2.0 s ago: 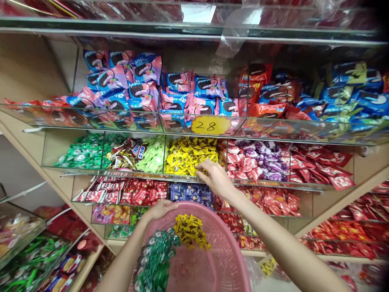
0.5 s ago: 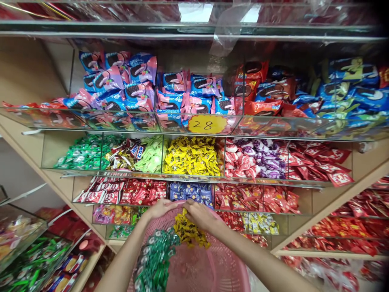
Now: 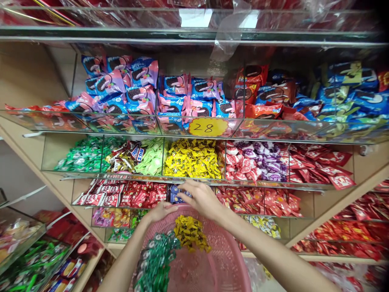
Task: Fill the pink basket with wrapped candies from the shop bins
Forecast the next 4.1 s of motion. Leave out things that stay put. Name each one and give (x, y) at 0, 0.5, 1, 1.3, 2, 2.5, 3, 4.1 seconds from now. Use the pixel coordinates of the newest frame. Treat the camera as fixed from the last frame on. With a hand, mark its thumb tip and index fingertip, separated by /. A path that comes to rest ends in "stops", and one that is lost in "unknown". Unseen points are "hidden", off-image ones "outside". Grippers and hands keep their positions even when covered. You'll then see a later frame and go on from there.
yellow wrapped candy: hidden hidden (194, 164) (191, 213) (201, 224) hidden hidden hidden
right hand: (181, 195)/(177, 191) (185, 171)/(191, 173) (192, 164)/(195, 168) (194, 208)/(198, 212) (206, 222)/(203, 222) (203, 222)/(200, 224) (200, 216)/(198, 220) (169, 170)/(169, 173)

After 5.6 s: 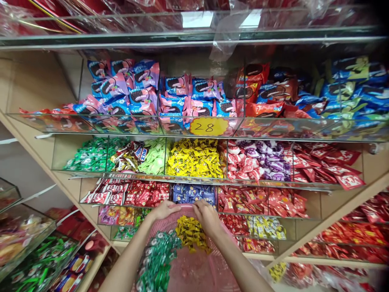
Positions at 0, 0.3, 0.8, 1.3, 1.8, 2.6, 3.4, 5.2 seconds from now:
yellow wrapped candy: hidden hidden (178, 167) (181, 178) (195, 214) hidden hidden hidden
yellow wrapped candy: hidden hidden hidden hidden hidden hidden (183, 162) (196, 213)
right hand: (195, 204)/(192, 207) (188, 190)/(185, 190) (174, 169)/(183, 169) (181, 184)/(187, 185) (198, 217)/(202, 214) (189, 205)/(192, 204) (184, 165)/(184, 165) (200, 216)/(201, 213)

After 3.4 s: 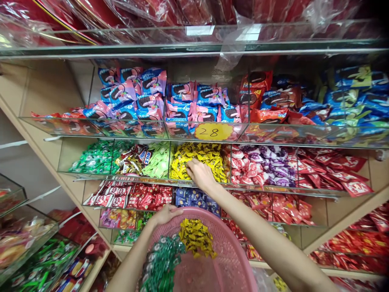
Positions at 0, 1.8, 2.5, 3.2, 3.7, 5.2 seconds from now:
yellow wrapped candy: (187, 165) (199, 218) (204, 226) hidden hidden hidden
right hand: (188, 169)/(187, 168) (204, 221)/(205, 217) (217, 230)/(209, 225) (217, 233)/(204, 227) (194, 201)/(192, 199) (187, 223)/(187, 225)

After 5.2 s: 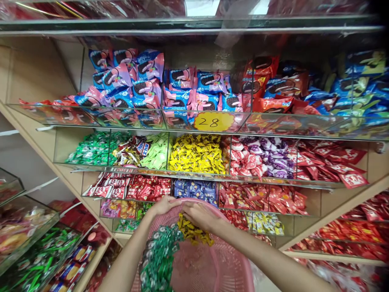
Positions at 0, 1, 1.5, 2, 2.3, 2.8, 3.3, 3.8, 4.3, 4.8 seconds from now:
yellow wrapped candy: hidden hidden hidden hidden hidden (181, 158) (199, 216) hidden hidden hidden
right hand: (185, 213)/(185, 215) (186, 222)/(183, 221) (186, 230)/(183, 228) (172, 183)/(176, 181) (171, 166)/(180, 163) (179, 161)/(184, 159) (203, 221)/(203, 214) (201, 219)/(201, 216) (207, 213)/(203, 214) (199, 194)/(196, 194)

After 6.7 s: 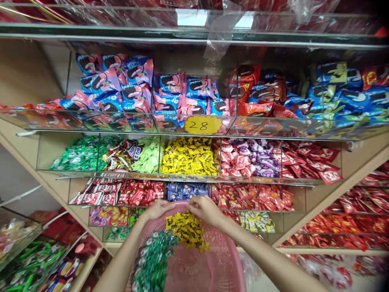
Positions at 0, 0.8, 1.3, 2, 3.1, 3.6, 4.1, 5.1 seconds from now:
yellow wrapped candy: hidden hidden hidden (174, 164) hidden (184, 195) (195, 213) hidden
right hand: (189, 206)/(191, 211) (197, 210)/(198, 214) (182, 171)/(183, 173) (167, 170)/(175, 165) (199, 198)/(196, 197) (186, 194)/(186, 196) (197, 210)/(197, 211) (168, 166)/(175, 167)

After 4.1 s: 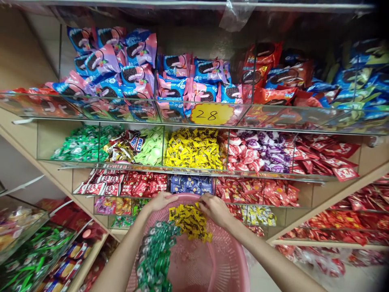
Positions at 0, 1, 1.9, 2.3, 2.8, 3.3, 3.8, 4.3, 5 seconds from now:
yellow wrapped candy: hidden (175, 156) (197, 202) (199, 206) hidden hidden hidden hidden hidden
right hand: (201, 203)/(200, 204) (171, 158)/(179, 159) (203, 203)/(203, 207) (204, 208)/(205, 211) (208, 205)/(205, 210) (207, 204)/(204, 209) (207, 157)/(207, 153) (211, 154)/(211, 152) (212, 154)/(211, 154)

